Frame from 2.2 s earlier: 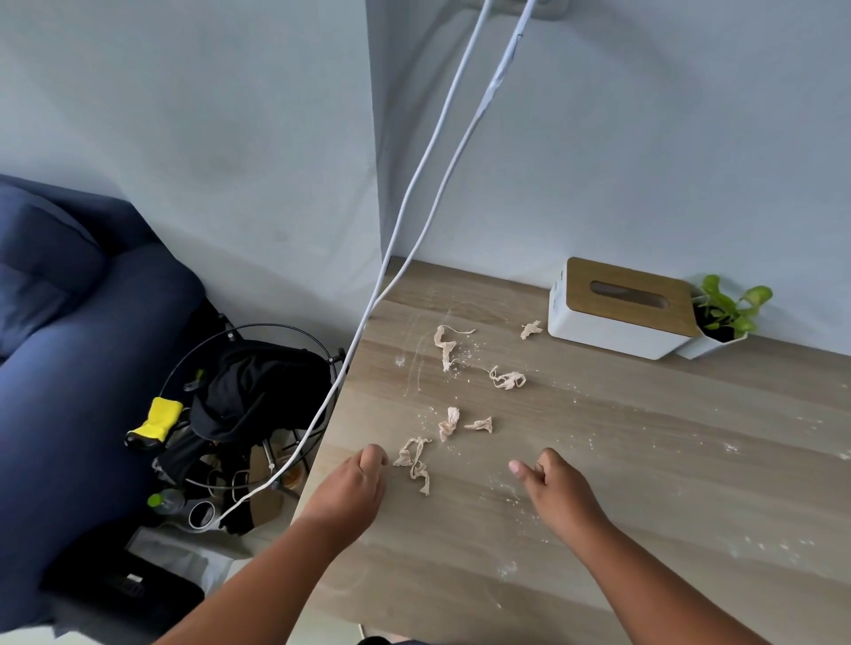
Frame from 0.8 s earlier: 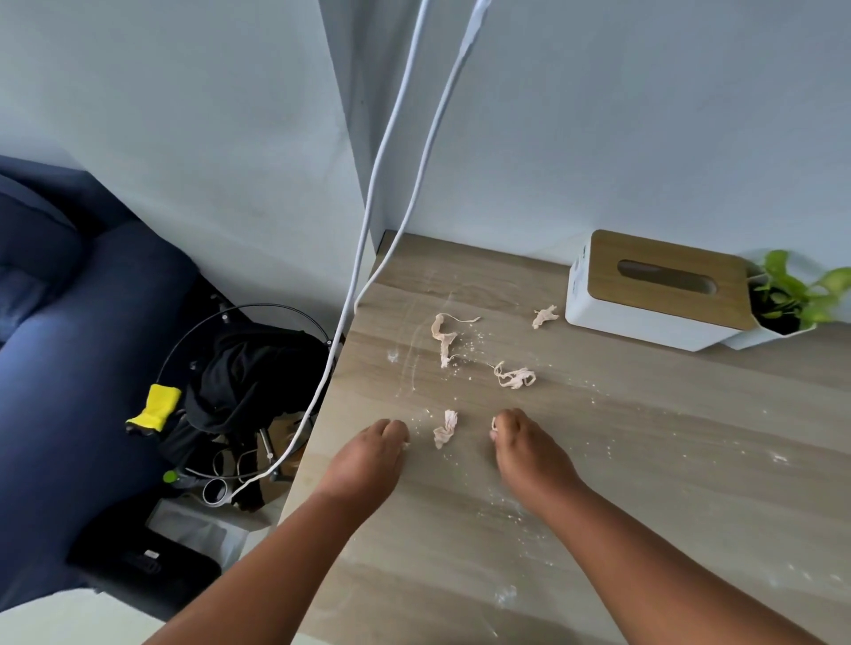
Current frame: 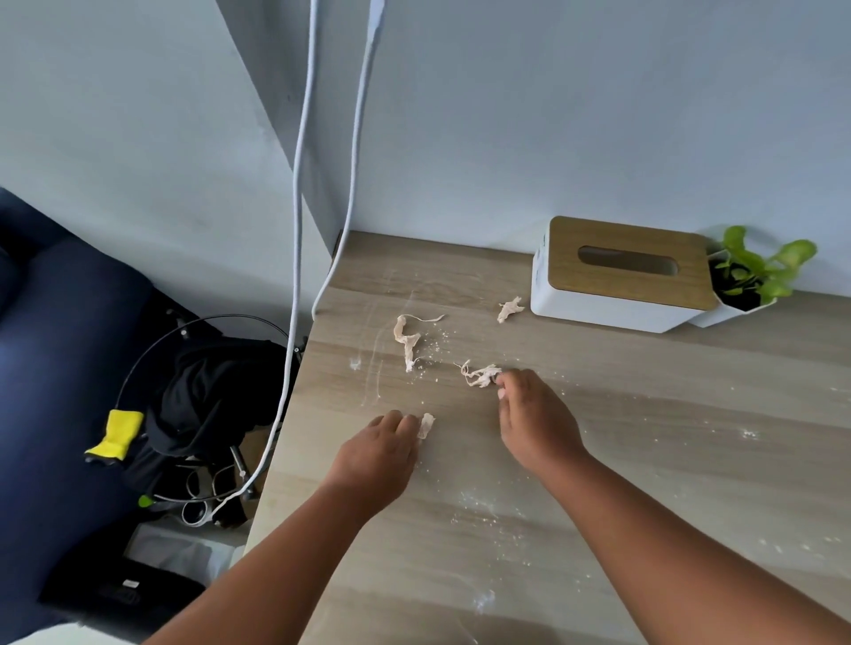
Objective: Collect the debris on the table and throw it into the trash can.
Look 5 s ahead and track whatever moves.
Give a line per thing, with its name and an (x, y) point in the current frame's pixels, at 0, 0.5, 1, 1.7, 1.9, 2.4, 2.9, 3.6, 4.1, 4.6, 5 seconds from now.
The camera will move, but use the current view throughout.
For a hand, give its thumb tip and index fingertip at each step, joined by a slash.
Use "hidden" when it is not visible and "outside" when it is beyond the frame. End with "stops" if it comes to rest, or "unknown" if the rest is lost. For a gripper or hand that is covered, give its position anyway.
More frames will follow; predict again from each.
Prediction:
left hand: (416, 437)/(410, 428) (424, 421)/(419, 421) (403, 389)/(403, 394) (407, 349)/(396, 331) (414, 347)/(401, 328) (393, 342)/(386, 346) (374, 383)/(370, 399) (375, 422)/(384, 431) (443, 484)/(419, 466) (458, 448)/(445, 477) (575, 486)/(554, 523)
right hand: (504, 398)/(500, 385) (473, 388)/(488, 370) (504, 369)/(494, 364) (508, 329)/(506, 326) (505, 315)/(508, 302) (506, 332)/(506, 330) (506, 378)/(505, 388) (572, 460)/(557, 443) (574, 489)/(570, 491) (624, 516)/(606, 521) (743, 580)/(718, 611)

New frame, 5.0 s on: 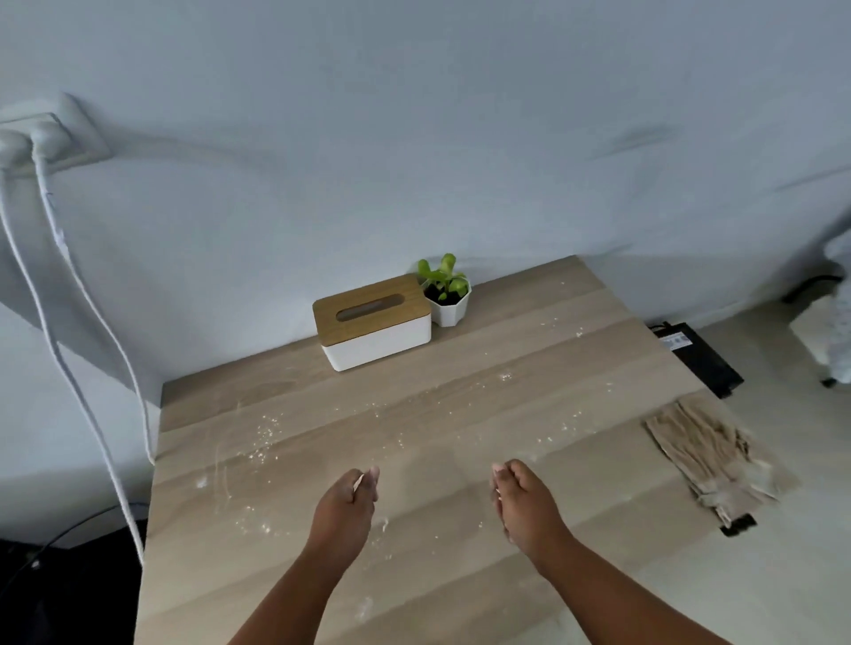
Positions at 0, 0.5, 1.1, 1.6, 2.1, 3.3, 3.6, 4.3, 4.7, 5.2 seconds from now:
left hand: (373, 467)/(371, 503) (538, 453)/(541, 485) (717, 462)/(722, 488) (783, 412)/(783, 439) (813, 391)/(814, 411) (755, 445)/(770, 456) (721, 457)/(729, 461) (696, 470)/(667, 458) (698, 465)/(674, 456) (745, 437)/(725, 430)
right hand: (497, 465)/(497, 496) (651, 475)/(649, 494) (824, 523)/(815, 538) outside outside (817, 471)/(809, 467) (765, 469)/(757, 468) (719, 474)/(716, 469) (726, 469)/(721, 466) (769, 450)/(759, 446)

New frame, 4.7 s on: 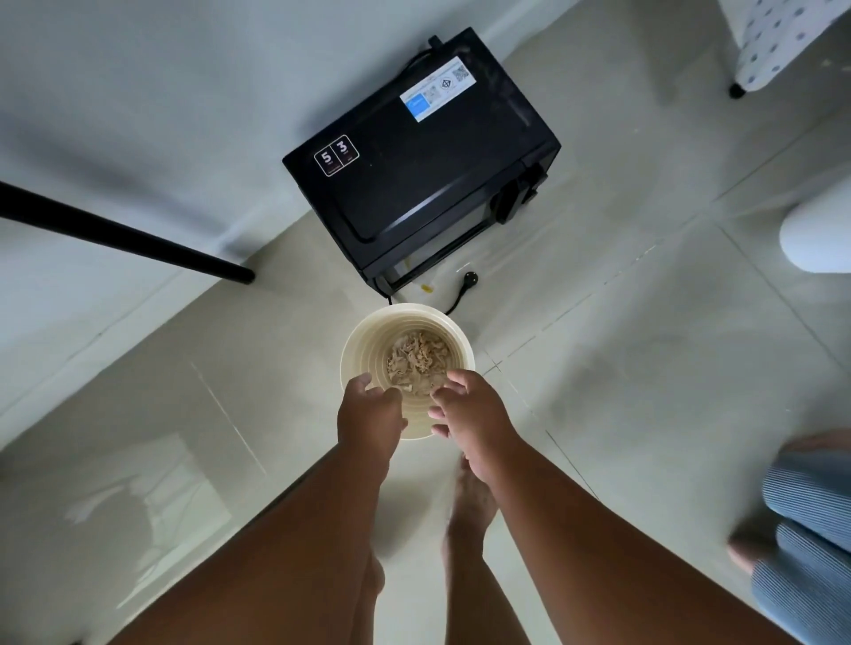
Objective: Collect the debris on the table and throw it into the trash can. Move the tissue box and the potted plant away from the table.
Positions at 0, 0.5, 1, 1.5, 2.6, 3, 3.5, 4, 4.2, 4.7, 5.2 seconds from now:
left hand: (392, 392)/(370, 372) (379, 398)/(366, 369) outside unknown
right hand: (437, 390)/(450, 366) (442, 407)/(449, 376) outside/(233, 593) unknown

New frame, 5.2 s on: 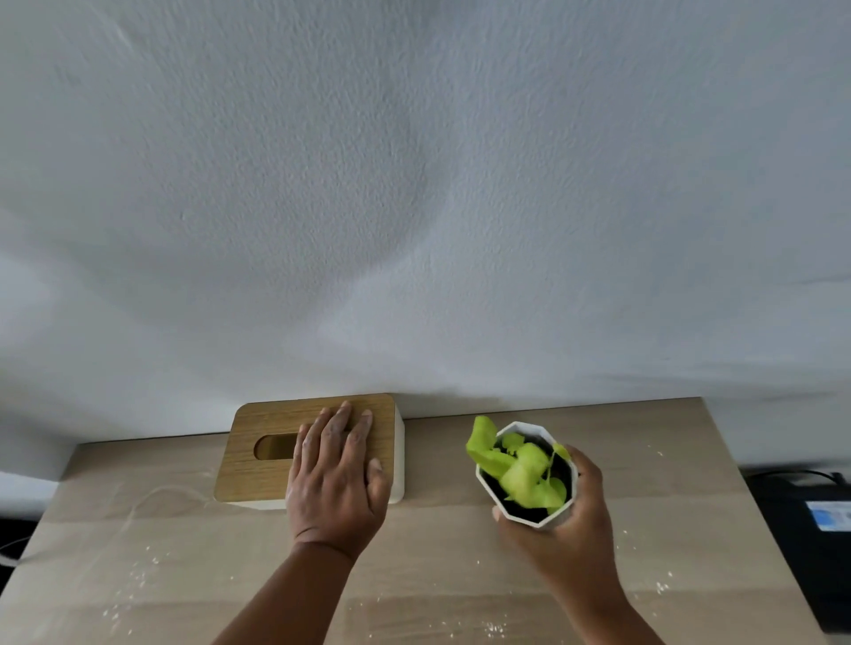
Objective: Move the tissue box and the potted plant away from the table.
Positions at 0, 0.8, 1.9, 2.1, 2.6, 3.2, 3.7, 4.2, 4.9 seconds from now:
white tissue box with wooden lid: (311, 451) (311, 451) (311, 451) (311, 451) (311, 451) (311, 451) (320, 453) (358, 465) (515, 461)
green plant in white pot: (525, 475) (676, 422) stops
left hand: (370, 462)/(363, 418) (370, 461)/(363, 417) (371, 460)/(362, 419) (375, 462)/(366, 419) (365, 470)/(363, 407) (262, 501)/(217, 434) (254, 508)/(234, 439) (289, 535)/(260, 456) (453, 526)/(433, 456)
right hand: (496, 520)/(544, 453) (638, 446)/(709, 409) (632, 460)/(711, 419) (634, 498)/(723, 451) (508, 624)/(582, 538) (316, 558)/(414, 454) (320, 511)/(382, 445) (370, 537)/(435, 465) (568, 541)/(627, 461)

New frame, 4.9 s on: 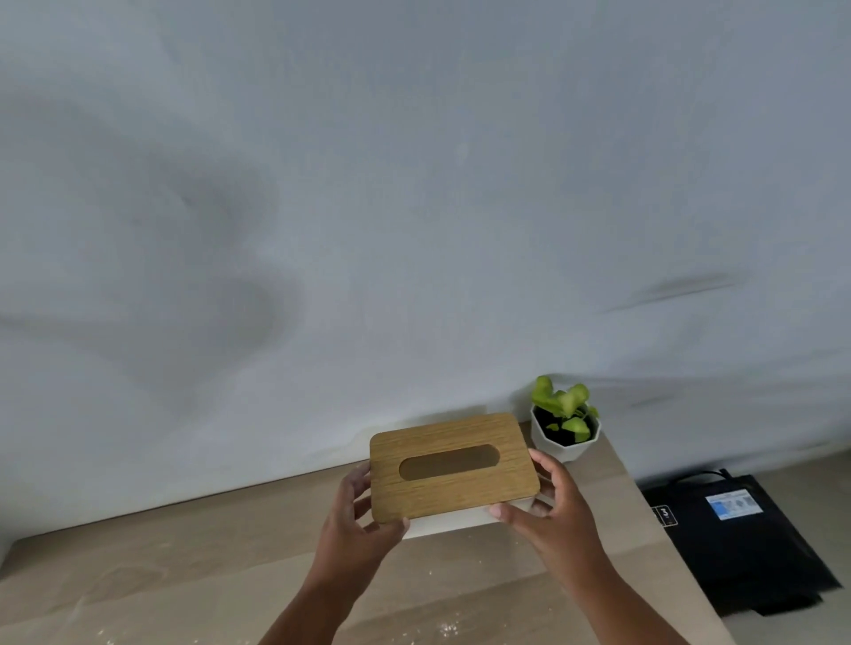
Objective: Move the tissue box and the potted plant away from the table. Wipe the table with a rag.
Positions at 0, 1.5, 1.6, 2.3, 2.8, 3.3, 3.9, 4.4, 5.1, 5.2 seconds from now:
white tissue box with wooden lid: (451, 472) (473, 451) stops
left hand: (403, 528)/(382, 471) (446, 496)/(410, 463) (448, 504)/(404, 474) outside outside outside outside outside outside outside
right hand: (489, 516)/(527, 452) (528, 488)/(556, 438) (535, 500)/(565, 447) outside outside outside outside (637, 625)/(629, 564) outside outside

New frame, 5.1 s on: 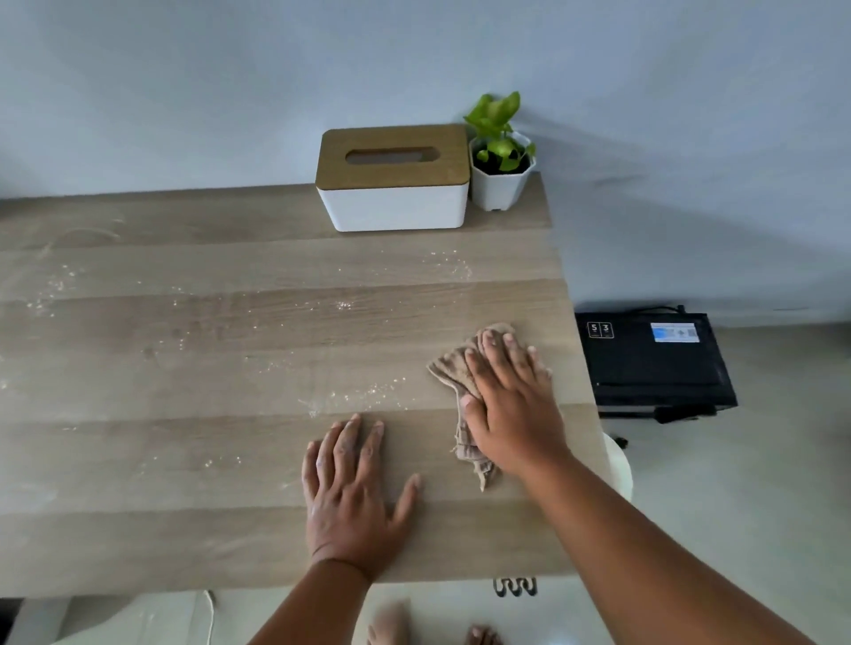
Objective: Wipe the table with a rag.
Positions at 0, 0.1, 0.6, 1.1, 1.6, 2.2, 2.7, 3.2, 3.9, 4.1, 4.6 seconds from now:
beige rag: (488, 396) (502, 432) (502, 364) (428, 295) (504, 350) (411, 302) (487, 355) (358, 299) (411, 337) (426, 379) (437, 354)
right hand: (470, 398)/(474, 353) (490, 435)/(489, 386) (482, 354)/(496, 319) (401, 290)/(416, 257) (490, 340)/(500, 307) (384, 299)/(386, 271) (470, 344)/(478, 313) (331, 294)/(337, 268) (378, 333)/(379, 309) (403, 381)/(394, 352) (402, 351)/(400, 317)

